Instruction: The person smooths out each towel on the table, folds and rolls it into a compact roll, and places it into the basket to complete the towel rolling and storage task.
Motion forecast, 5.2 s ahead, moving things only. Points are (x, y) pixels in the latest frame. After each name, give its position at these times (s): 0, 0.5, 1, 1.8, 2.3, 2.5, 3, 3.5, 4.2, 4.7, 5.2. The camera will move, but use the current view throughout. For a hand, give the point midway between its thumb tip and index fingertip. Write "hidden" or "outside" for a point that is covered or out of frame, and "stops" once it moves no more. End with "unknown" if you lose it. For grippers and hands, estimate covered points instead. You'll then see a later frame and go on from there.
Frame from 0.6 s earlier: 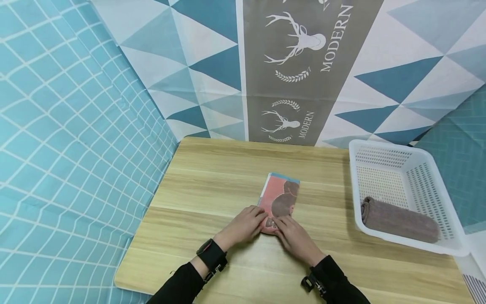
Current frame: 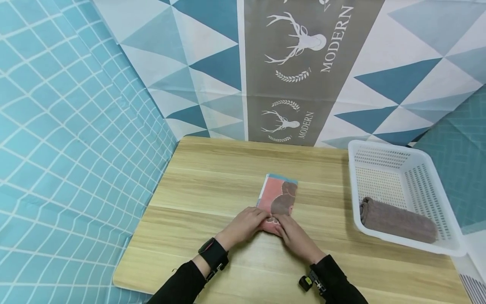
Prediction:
pink and brown patterned towel: (276, 204) (275, 207) (275, 209) (273, 212) (274, 211) (273, 211) (272, 214) (271, 217) (272, 218) (272, 222) (275, 221)

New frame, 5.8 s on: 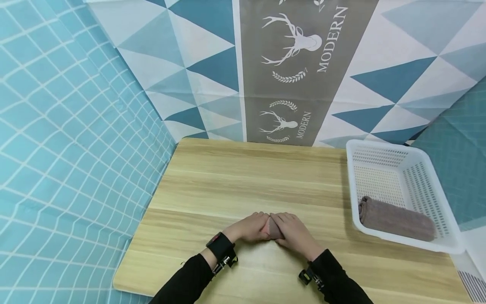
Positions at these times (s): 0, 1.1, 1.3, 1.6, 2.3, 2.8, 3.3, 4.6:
pink and brown patterned towel: (271, 227) (277, 226) (276, 227) (277, 225) (322, 195) (366, 185) (386, 180) hidden
left hand: (268, 231) (271, 227) (269, 228) (270, 225) (315, 189) (353, 178) (374, 172) unknown
right hand: (270, 228) (267, 231) (269, 232) (273, 227) (320, 199) (369, 187) (392, 184) unknown

